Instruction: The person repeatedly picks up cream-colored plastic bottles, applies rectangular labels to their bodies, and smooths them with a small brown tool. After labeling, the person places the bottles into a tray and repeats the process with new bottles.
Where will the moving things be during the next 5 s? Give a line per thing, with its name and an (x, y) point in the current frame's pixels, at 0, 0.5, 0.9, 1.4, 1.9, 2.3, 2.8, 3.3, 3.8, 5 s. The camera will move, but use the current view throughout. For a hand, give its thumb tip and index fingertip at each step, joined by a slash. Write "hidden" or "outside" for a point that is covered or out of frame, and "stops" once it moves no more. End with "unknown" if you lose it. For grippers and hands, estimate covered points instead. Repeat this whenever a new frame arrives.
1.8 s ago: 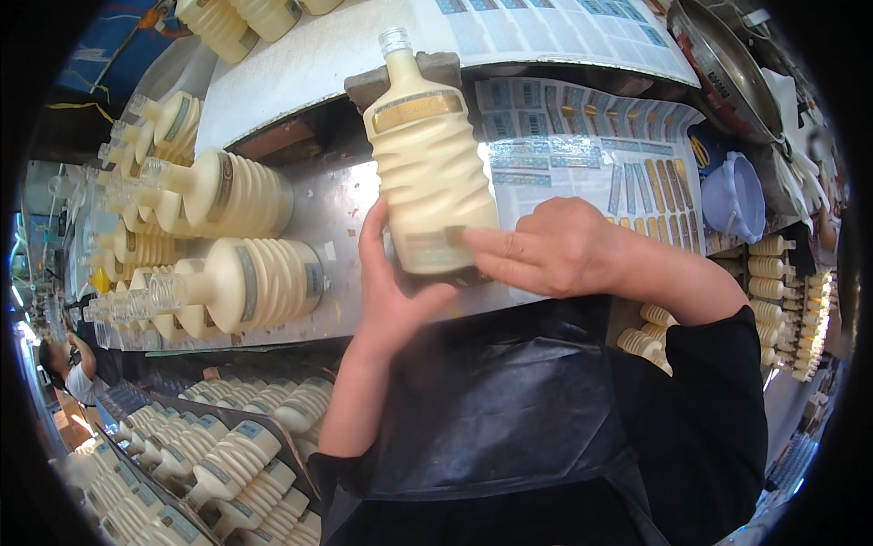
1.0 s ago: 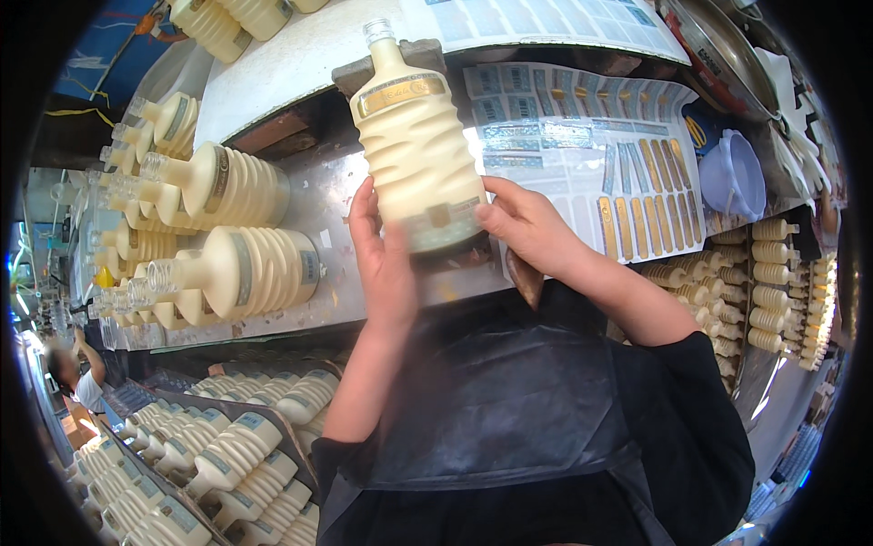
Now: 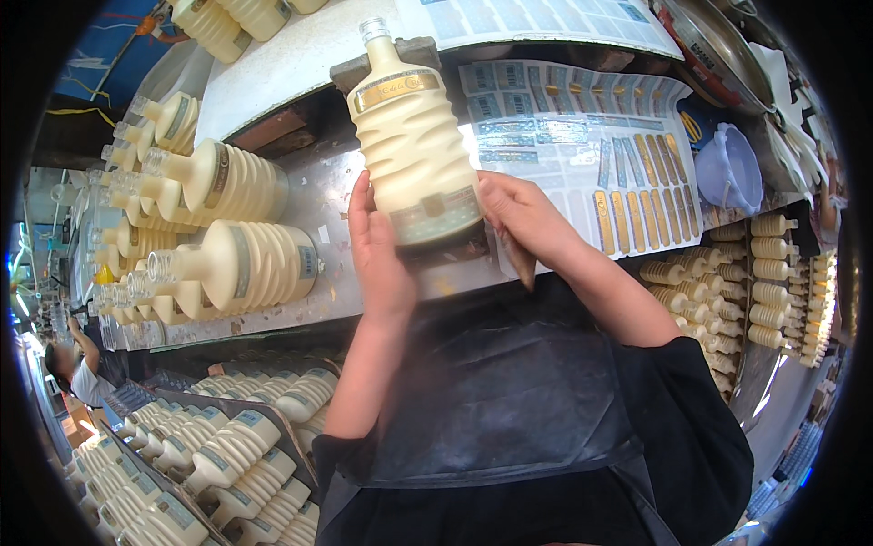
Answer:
small brown smoothing tool: (520, 259) (513, 266) (512, 263) (529, 255) (531, 248) (529, 270) (507, 263) (508, 264) (443, 213) (484, 183)
blue label with gold emblem: (434, 213) (434, 211) (434, 211) (440, 209) (453, 204) (424, 216) (425, 215) (427, 214) (416, 221) (432, 213)
left hand: (387, 208)/(365, 173) (397, 215)/(368, 178) (395, 215)/(368, 177) (433, 236)/(381, 189) (441, 236)/(383, 192) (421, 241)/(380, 194) (390, 216)/(379, 191) (395, 215)/(380, 192) (395, 215)/(375, 183) (431, 236)/(373, 189)
right hand: (471, 191)/(459, 183) (469, 197)/(457, 180) (470, 196)/(455, 179) (491, 177)/(469, 171) (493, 178)/(475, 171) (494, 202)/(469, 173) (462, 195)/(463, 174) (463, 193)/(463, 175) (457, 212)/(450, 182) (495, 185)/(498, 149)

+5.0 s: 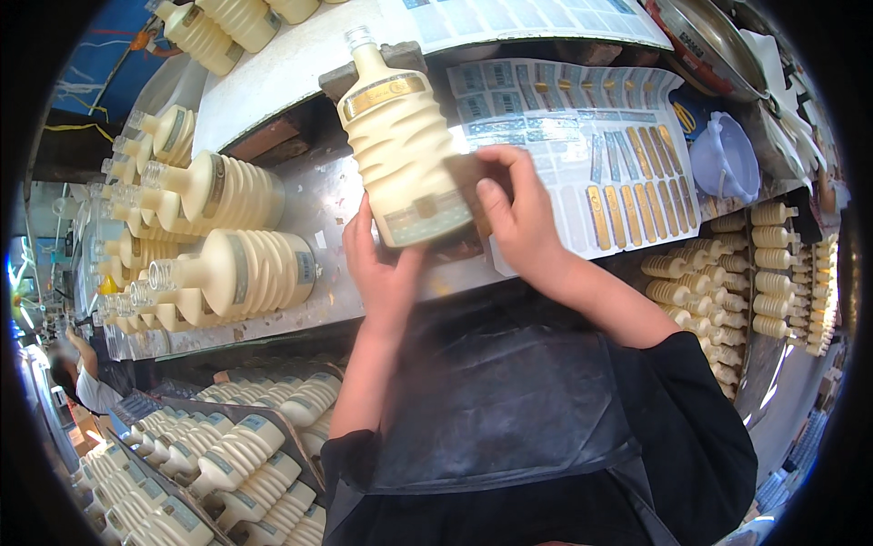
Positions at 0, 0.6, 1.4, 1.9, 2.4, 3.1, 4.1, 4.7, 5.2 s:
cream ribbed bottle: (402, 153) (415, 147) (417, 146) (413, 146) (405, 149) (402, 155) (192, 80) (149, 113) (155, 107)
cream ribbed bottle: hidden hidden hidden hidden hidden hidden hidden (663, 318) (644, 333)
small brown smoothing tool: (473, 184) (450, 222) (509, 195) (463, 229) (437, 245) (491, 215) (628, 172) hidden hidden
blue label with gold emblem: (426, 216) (462, 192) (463, 199) hidden hidden (425, 218) (278, 92) hidden hidden
left hand: (425, 238)/(366, 195) (449, 225)/(392, 184) (455, 226)/(396, 183) (441, 227)/(391, 187) (404, 212)/(367, 195) (350, 195)/(338, 173) (127, 39)/(130, 52) (111, 80)/(109, 98) (118, 78)/(91, 96)
right hand: (484, 185)/(485, 150) (474, 240)/(463, 229) (507, 187)/(513, 161) (477, 213)/(475, 188) (454, 231)/(450, 202) (500, 202)/(499, 180) (637, 159)/(627, 132) (729, 306)/(720, 311) (657, 341)/(661, 353)

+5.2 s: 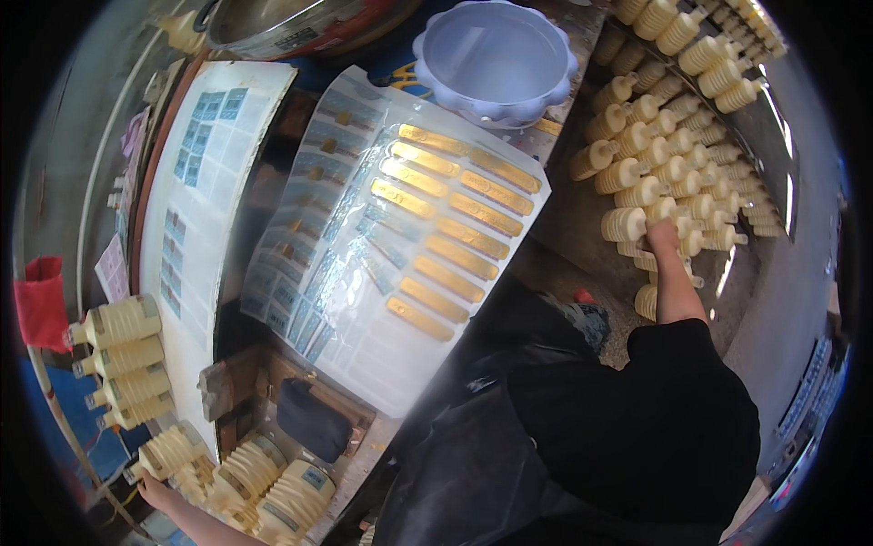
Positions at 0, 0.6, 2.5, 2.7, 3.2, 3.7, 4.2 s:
cream ribbed bottle: (169, 453) (172, 477) stops
cream ribbed bottle: (625, 225) (602, 232) (288, 402) (287, 404) (285, 406) (281, 408) (272, 429)
narrow blue label strip: hidden hidden (341, 351) (355, 355) (371, 359) (378, 369) (378, 369)
left hand: (136, 465)/(134, 481) (160, 402)/(149, 385) (289, 441)/(259, 425) (288, 441)/(260, 423) (284, 438)/(258, 421) (281, 437)/(256, 425) (317, 450)/(292, 456)
right hand: (643, 221)/(657, 223) (628, 218)/(634, 218) (393, 330)/(367, 317) (423, 341)/(391, 328) (447, 349)/(409, 337) (455, 338)/(429, 319) (478, 322)/(455, 319)

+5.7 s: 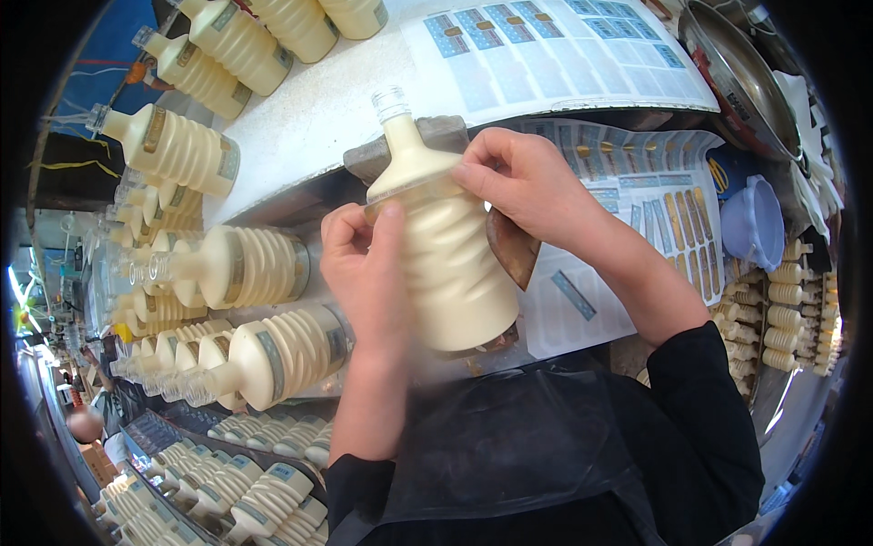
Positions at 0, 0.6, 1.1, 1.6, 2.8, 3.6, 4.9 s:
small brown smoothing tool: (511, 247) (506, 253) (507, 248) (509, 249) (508, 248) (493, 151) (506, 231)
left hand: (390, 207)/(384, 226) (386, 209)/(382, 220) (383, 211)/(375, 209) (409, 186)/(383, 174) (411, 186)/(384, 172) (396, 185)/(385, 170) (437, 186)/(383, 166)
right hand: (457, 170)/(468, 179) (455, 173)/(469, 182) (459, 168)/(464, 164) (450, 168)/(447, 162) (453, 170)/(448, 164) (498, 163)/(493, 134) (453, 170)/(438, 177)

